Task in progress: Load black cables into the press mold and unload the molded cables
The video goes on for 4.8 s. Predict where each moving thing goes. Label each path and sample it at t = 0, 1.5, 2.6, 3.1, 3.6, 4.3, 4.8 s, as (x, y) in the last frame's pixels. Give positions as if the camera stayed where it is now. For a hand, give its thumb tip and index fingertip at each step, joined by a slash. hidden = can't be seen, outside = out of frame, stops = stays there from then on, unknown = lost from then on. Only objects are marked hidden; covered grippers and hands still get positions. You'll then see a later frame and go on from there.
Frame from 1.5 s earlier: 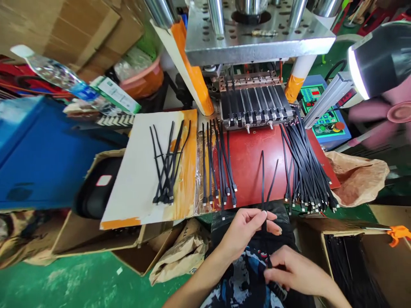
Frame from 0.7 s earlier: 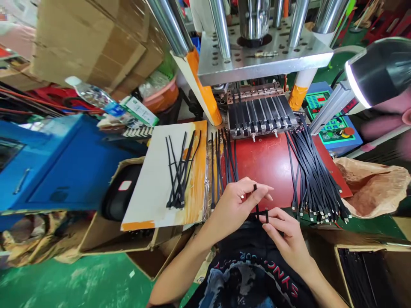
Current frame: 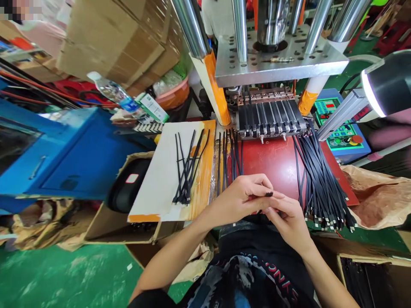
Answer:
pair of flat black cables: (267, 204) (260, 112) (260, 119) (269, 115) stops
flat black cable: hidden hidden hidden (240, 185) (263, 191) (289, 206) (279, 205)
flat black cable: hidden hidden hidden hidden (300, 188) (293, 204) (288, 208)
left hand: (280, 203)/(282, 208) (261, 144)/(266, 127) (260, 104)/(260, 98) (234, 219)/(237, 208) (272, 212)/(276, 220) (284, 236)/(289, 245) (288, 195)/(292, 200)
right hand: (263, 206)/(258, 210) (255, 111)/(263, 115) (269, 103)/(264, 99) (251, 187)/(251, 189) (294, 227)/(291, 238) (289, 201)/(277, 208) (281, 211)/(273, 216)

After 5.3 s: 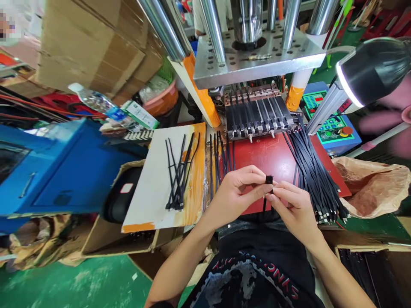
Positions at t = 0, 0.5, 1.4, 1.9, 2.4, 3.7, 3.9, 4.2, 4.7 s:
flat black cable: (265, 204) (273, 144) (269, 115) (267, 115) (263, 117) (261, 110) stops
flat black cable: (270, 198) (277, 148) (273, 115) (271, 115) (266, 117) (265, 110) stops
flat black cable: hidden hidden hidden hidden hidden (263, 184) (268, 197) (271, 208) (280, 206)
flat black cable: hidden hidden hidden hidden hidden (295, 180) (291, 186) (276, 208) (282, 206)
left hand: (277, 187)/(277, 194) (261, 114)/(257, 123) (267, 139)/(269, 123) (272, 136)/(267, 117) (259, 97)/(258, 96) (266, 213)/(269, 214) (274, 210)/(278, 205) (277, 210)/(287, 214) (277, 211)/(276, 188)
right hand: (267, 195)/(262, 201) (270, 168)/(284, 179) (260, 106)/(266, 110) (277, 115)/(265, 113) (265, 92)/(262, 93) (293, 202)/(300, 202) (290, 211)/(294, 219) (279, 265)/(288, 274) (270, 210)/(271, 222)

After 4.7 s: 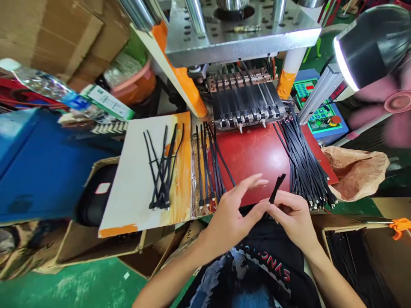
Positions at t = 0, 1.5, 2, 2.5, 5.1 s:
flat black cable: (272, 198) (267, 105) (269, 96) (268, 97) hidden
flat black cable: (275, 198) (271, 107) (272, 96) (272, 96) hidden
left hand: (270, 204)/(268, 180) (256, 91)/(252, 101) (265, 124)/(270, 111) (276, 130)/(273, 107) (227, 208)/(232, 215)
right hand: (262, 203)/(264, 214) (278, 118)/(290, 129) (260, 88)/(270, 96) (278, 92)/(269, 85) (321, 190)/(320, 191)

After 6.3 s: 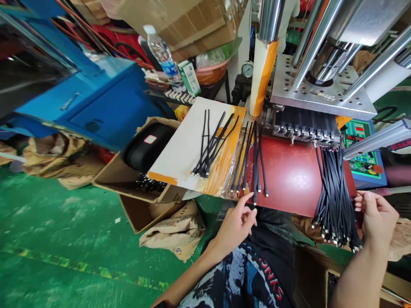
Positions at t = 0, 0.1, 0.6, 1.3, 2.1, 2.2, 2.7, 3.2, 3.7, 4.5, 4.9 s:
left hand: (256, 210)/(256, 195) (261, 212)/(261, 196) (261, 213)/(263, 198) (263, 195)/(265, 188) (262, 187)/(263, 178) (261, 174)/(262, 168) (263, 143)/(264, 140) (267, 147)/(268, 145) (269, 149)/(270, 147) (268, 151)/(270, 152) (268, 150)/(271, 152)
right hand: (363, 193)/(359, 192) (364, 193)/(360, 192) (364, 194)/(359, 193) (362, 194)/(355, 192) (361, 192)/(351, 191) (359, 191)/(349, 191) (360, 190)/(350, 191) (362, 189)/(351, 189) (363, 189)/(353, 189) (360, 191)/(349, 191) (358, 191)/(348, 191)

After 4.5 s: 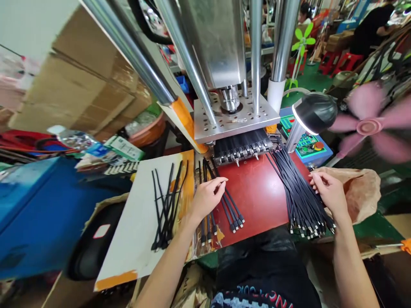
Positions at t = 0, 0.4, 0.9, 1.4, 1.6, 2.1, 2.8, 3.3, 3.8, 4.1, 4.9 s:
batch of molded black cables: (241, 145) (241, 145) (241, 145) (241, 145) (241, 145) (237, 139) (241, 169) (278, 228) (280, 264) (244, 249) (167, 210)
left hand: (224, 183)/(228, 182) (223, 183)/(229, 181) (224, 184)/(231, 183) (225, 184)/(231, 184) (224, 184)/(230, 184) (224, 184)/(230, 185) (217, 195)/(217, 177) (291, 271)/(294, 283) outside outside (178, 284)/(174, 264)
right hand: (313, 175)/(309, 178) (312, 176)/(308, 178) (313, 176)/(310, 178) (302, 172)/(301, 176) (279, 168)/(280, 171) (243, 129)/(242, 122) (268, 155)/(262, 153) (298, 172)/(290, 171) (335, 293)/(304, 269) (231, 254)/(225, 250) (248, 220)/(245, 213)

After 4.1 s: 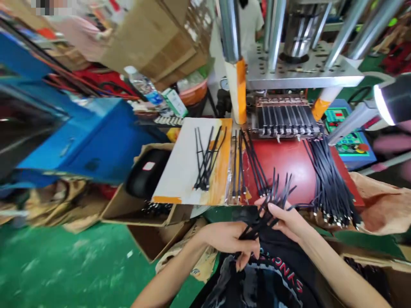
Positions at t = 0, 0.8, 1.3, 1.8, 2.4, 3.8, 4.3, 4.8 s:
batch of molded black cables: (268, 210) (205, 161) stops
flat black cable: (258, 163) (258, 163) (268, 200) (281, 186) (287, 202) (272, 182) (269, 155) (261, 124)
flat black cable: hidden hidden hidden (301, 193) (288, 204) (277, 181) (273, 152) (265, 120)
left hand: (261, 250)/(257, 264) (215, 214)/(211, 201) (277, 207)/(279, 205) (289, 205)/(296, 211) (288, 238)/(293, 245) (284, 165)/(281, 169) (271, 120)/(269, 125) (260, 139)/(267, 128)
right hand: (266, 205)/(255, 204) (272, 192)/(270, 185) (290, 242)/(295, 248) (285, 241)/(288, 260) (284, 198)/(278, 207) (273, 180)/(268, 187) (268, 180)/(278, 192) (259, 111)/(270, 120)

